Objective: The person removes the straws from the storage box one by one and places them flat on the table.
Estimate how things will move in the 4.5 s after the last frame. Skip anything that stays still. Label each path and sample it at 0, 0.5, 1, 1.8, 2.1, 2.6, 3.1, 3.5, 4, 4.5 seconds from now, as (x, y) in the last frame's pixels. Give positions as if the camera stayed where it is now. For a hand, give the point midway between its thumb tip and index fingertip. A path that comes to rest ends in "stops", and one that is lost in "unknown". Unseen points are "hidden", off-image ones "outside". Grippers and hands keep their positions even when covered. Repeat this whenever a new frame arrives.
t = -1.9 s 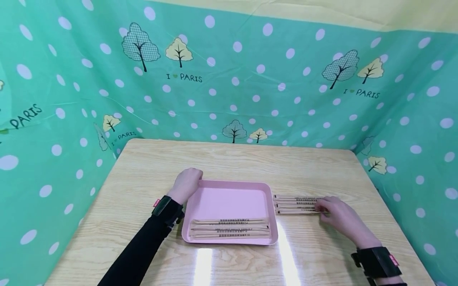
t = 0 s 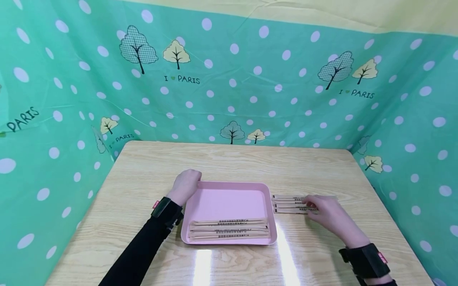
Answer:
right hand: (307, 211) (286, 209) (271, 205) (246, 200) (238, 202) (235, 216) (236, 220) (234, 222) (238, 223) (238, 223)

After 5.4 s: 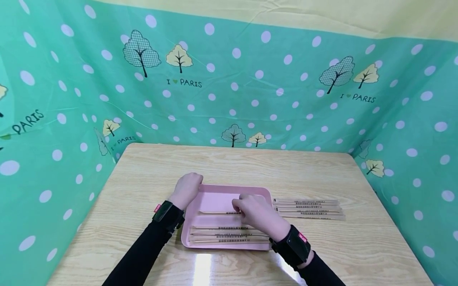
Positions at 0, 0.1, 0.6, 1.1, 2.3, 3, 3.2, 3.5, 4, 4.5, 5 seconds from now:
paper-wrapped straw: (237, 213) (240, 213) (261, 212) (284, 213) (313, 216) stops
right hand: (245, 216) (248, 216) (269, 216) (290, 219) (320, 224) (319, 225) (319, 225) (319, 223) (318, 223) (308, 220) (293, 215)

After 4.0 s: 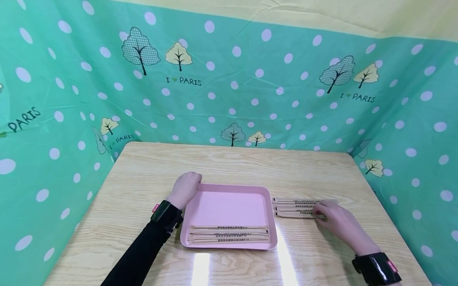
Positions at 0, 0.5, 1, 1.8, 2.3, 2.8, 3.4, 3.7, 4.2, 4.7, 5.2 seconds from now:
paper-wrapped straw: (228, 228) (228, 228) (228, 228) (228, 228) (228, 228) (228, 228) (229, 227) (230, 228) (231, 223) (231, 222) (232, 216)
right hand: (317, 223) (308, 220) (292, 215) (249, 207) (237, 207) (236, 218) (233, 225) (233, 227) (235, 225) (234, 225) (235, 219)

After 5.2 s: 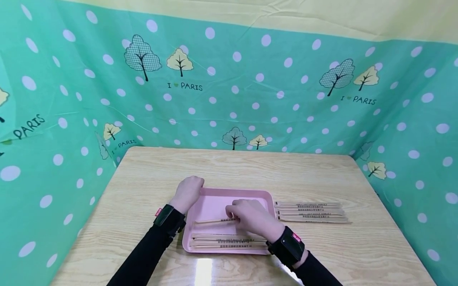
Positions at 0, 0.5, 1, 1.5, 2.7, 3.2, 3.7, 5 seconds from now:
paper-wrapped straw: (233, 220) (243, 217) (268, 217) (287, 222) (316, 226) stops
right hand: (237, 223) (251, 221) (272, 222) (293, 226) (321, 232) (319, 230) (319, 229) (264, 213)

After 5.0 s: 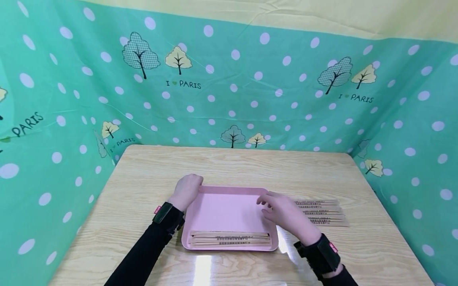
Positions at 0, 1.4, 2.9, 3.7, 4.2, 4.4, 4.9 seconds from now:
paper-wrapped straw: (230, 234) (230, 234) (231, 225) (243, 220) (270, 220) (285, 223) (306, 225)
right hand: (262, 210) (232, 230) (235, 227) (245, 224) (273, 225) (289, 227) (311, 232)

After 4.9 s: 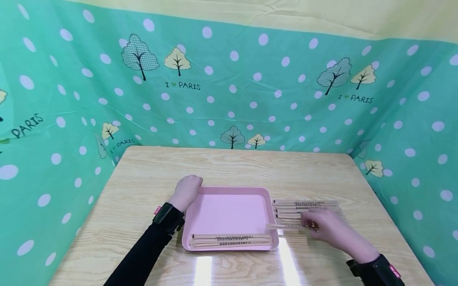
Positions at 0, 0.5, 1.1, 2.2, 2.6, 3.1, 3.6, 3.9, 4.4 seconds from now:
paper-wrapped straw: (305, 226) (316, 229) stops
right hand: (310, 233) (322, 234) (318, 232) (303, 223) (279, 216) (246, 211) (226, 212) (225, 221) (225, 234)

